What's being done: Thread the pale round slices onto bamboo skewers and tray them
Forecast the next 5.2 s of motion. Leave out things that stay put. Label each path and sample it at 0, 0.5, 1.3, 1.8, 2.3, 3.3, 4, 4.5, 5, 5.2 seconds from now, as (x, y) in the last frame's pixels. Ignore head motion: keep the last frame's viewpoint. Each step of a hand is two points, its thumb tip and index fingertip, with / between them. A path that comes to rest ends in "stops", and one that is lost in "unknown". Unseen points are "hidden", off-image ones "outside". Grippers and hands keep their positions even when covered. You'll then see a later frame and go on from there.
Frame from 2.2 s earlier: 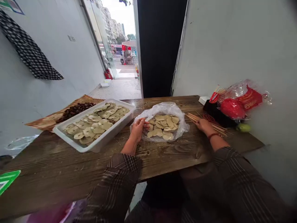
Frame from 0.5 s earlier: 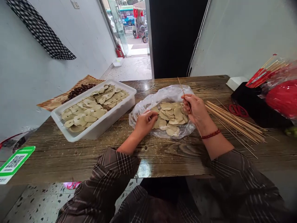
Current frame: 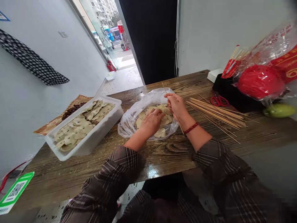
bamboo skewer: (173, 107) (173, 108) (159, 127) (158, 140) (156, 139) (158, 139) (157, 139) (156, 136) stops
large pale oval slice: hidden hidden (139, 121) (128, 118) (127, 119) (125, 119) (128, 118) (128, 120) stops
left hand: (160, 119)/(166, 117) (165, 119)/(167, 120) (137, 119)/(135, 119) (127, 120)/(124, 118) (125, 120)/(123, 120) (125, 121)/(122, 121) (129, 121)/(126, 121) (126, 119)/(128, 120) (129, 120)/(131, 121) (129, 120)/(130, 121)
right hand: (167, 97)/(166, 97) (167, 97)/(167, 96) (147, 119)/(143, 118) (145, 133)/(141, 131) (144, 131)/(141, 130) (145, 131)/(141, 130) (145, 130)/(141, 128) (144, 131)/(142, 131) stops

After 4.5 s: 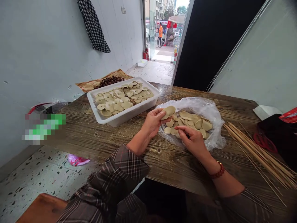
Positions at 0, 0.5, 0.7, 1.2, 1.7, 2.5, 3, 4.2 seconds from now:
bamboo skewer: (190, 142) (189, 142) (189, 142) (189, 143) (189, 142) (189, 142) (191, 141) (208, 130)
large pale oval slice: (168, 112) (169, 114) (168, 114) (167, 114) (170, 113) (175, 117) (176, 118) (202, 107)
left hand: (169, 111)/(167, 112) (171, 113)/(169, 114) (170, 113)/(168, 114) (169, 113)/(166, 113) (171, 113)/(168, 114) (177, 118)/(173, 119) (178, 118)/(177, 118) (176, 132)/(177, 128)
right hand: (179, 131)/(174, 129) (179, 130)/(174, 129) (179, 131)/(173, 129) (178, 131)/(173, 129) (179, 130)/(174, 129) (179, 129)/(175, 128) (180, 127)/(177, 131) (202, 115)/(197, 116)

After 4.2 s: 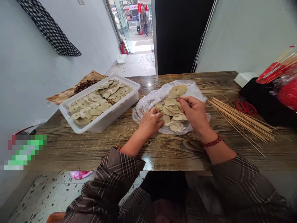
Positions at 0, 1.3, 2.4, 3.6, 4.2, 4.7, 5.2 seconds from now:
bamboo skewer: (188, 111) (180, 116) (171, 126) (170, 125) (170, 124) stops
large pale oval slice: (178, 91) (168, 100) (158, 114) (158, 115) (158, 114) (159, 112) (160, 109)
pale round slice: hidden (152, 110) (141, 102) (145, 105) (146, 105) (148, 105) (152, 105)
left hand: (163, 122)/(163, 118) (154, 111)/(153, 105) (141, 102)/(138, 102) (143, 102)/(142, 104) (146, 104)/(144, 106) (149, 105)/(145, 106) (144, 100)/(147, 103)
right hand: (179, 99)/(176, 101) (171, 108)/(168, 110) (163, 120)/(161, 123) (163, 121)/(161, 121) (163, 120)/(161, 121) (162, 119)/(161, 123) (163, 115)/(162, 119)

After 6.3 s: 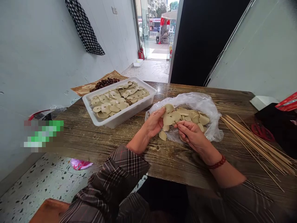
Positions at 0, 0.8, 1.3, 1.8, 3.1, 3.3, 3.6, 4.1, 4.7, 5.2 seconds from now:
bamboo skewer: (183, 131) (180, 130) (182, 129) (202, 120) (206, 113) (206, 113) (206, 112) (207, 115) (185, 125) (180, 130)
large pale oval slice: (173, 118) (169, 116) (173, 119) (199, 103) (206, 99) (206, 99) (206, 98) (205, 101) (178, 117) (173, 122)
pale round slice: (168, 110) (163, 110) (169, 113) (197, 97) (208, 93) (207, 92) (208, 92) (206, 94) (173, 112) (167, 117)
pale oval slice: hidden hidden hidden hidden hidden hidden hidden (178, 116) (162, 106) (156, 102)
left hand: (167, 107)/(171, 109) (168, 109)/(167, 109) (174, 113)/(173, 114) (169, 113)/(167, 114) (182, 119)/(185, 118) (185, 116)/(186, 117) (189, 112)/(185, 115) (178, 120)/(175, 122) (163, 107)/(160, 105) (156, 103)/(152, 101)
right hand: (177, 124)/(174, 128) (175, 126)/(174, 129) (175, 124)/(175, 130) (201, 109)/(196, 112) (206, 105)/(200, 108) (206, 104)/(200, 108) (206, 105)/(200, 108) (205, 106)/(199, 110) (184, 121)/(180, 127) (178, 127)/(175, 131)

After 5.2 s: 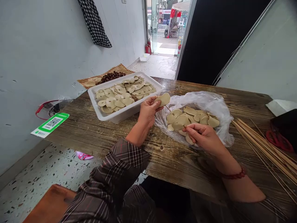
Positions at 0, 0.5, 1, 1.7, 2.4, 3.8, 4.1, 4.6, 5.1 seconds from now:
bamboo skewer: (187, 131) (187, 130) (188, 129) (186, 129) (185, 128) (187, 127) (187, 127) (182, 126) (186, 124)
large pale oval slice: (180, 122) (180, 122) (181, 120) (179, 121) (178, 121) (180, 119) (180, 119) (173, 113) (177, 114)
pale round slice: (174, 116) (175, 116) (176, 114) (174, 116) (174, 115) (176, 113) (175, 113) (169, 109) (174, 110)
pale oval slice: (163, 100) (164, 100) (169, 102) (165, 103) (166, 101) (173, 104) (174, 103) (167, 102) (174, 103)
left hand: (163, 100)/(159, 98) (164, 102)/(161, 100) (169, 104)/(166, 103) (163, 103)/(161, 103) (168, 103)/(163, 103) (174, 108)/(168, 106) (172, 103)/(174, 105) (171, 102)/(170, 103) (176, 106)/(176, 106)

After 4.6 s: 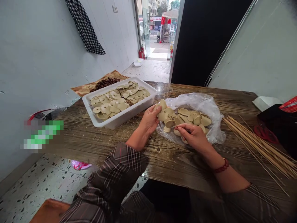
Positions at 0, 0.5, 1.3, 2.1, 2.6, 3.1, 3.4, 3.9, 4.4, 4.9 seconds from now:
bamboo skewer: (177, 127) (181, 125) (182, 122) (180, 124) (181, 122) (184, 124) (190, 121) (215, 113) (205, 111) (184, 125)
large pale oval slice: (168, 115) (171, 116) (174, 108) (174, 110) (178, 111) (181, 114) (191, 111) (234, 99) (202, 105) (177, 123)
pale round slice: (164, 112) (168, 112) (171, 104) (172, 105) (176, 106) (181, 109) (189, 106) (232, 95) (203, 98) (172, 118)
pale oval slice: (161, 105) (167, 106) (175, 99) (174, 100) (182, 103) (188, 107) (197, 104) (244, 100) (215, 97) (176, 113)
small pale round slice: (170, 124) (175, 123) (176, 118) (175, 116) (177, 122) (180, 125) (185, 129) (177, 126) (170, 111) (161, 104)
left hand: (164, 105)/(164, 106) (169, 108)/(170, 109) (178, 115)/(179, 114) (183, 121)/(181, 121) (184, 125)/(178, 129) (186, 130)/(180, 133) (190, 135)/(184, 137) (187, 136)/(184, 134) (175, 116)/(173, 114) (165, 109)/(162, 107)
right hand: (177, 128)/(174, 131) (179, 124)/(175, 128) (180, 122)/(178, 123) (178, 124)/(185, 121) (185, 118)/(181, 123) (184, 122)/(183, 124) (189, 117)/(189, 120) (222, 106)/(220, 111) (202, 114)/(201, 119) (183, 127)/(183, 132)

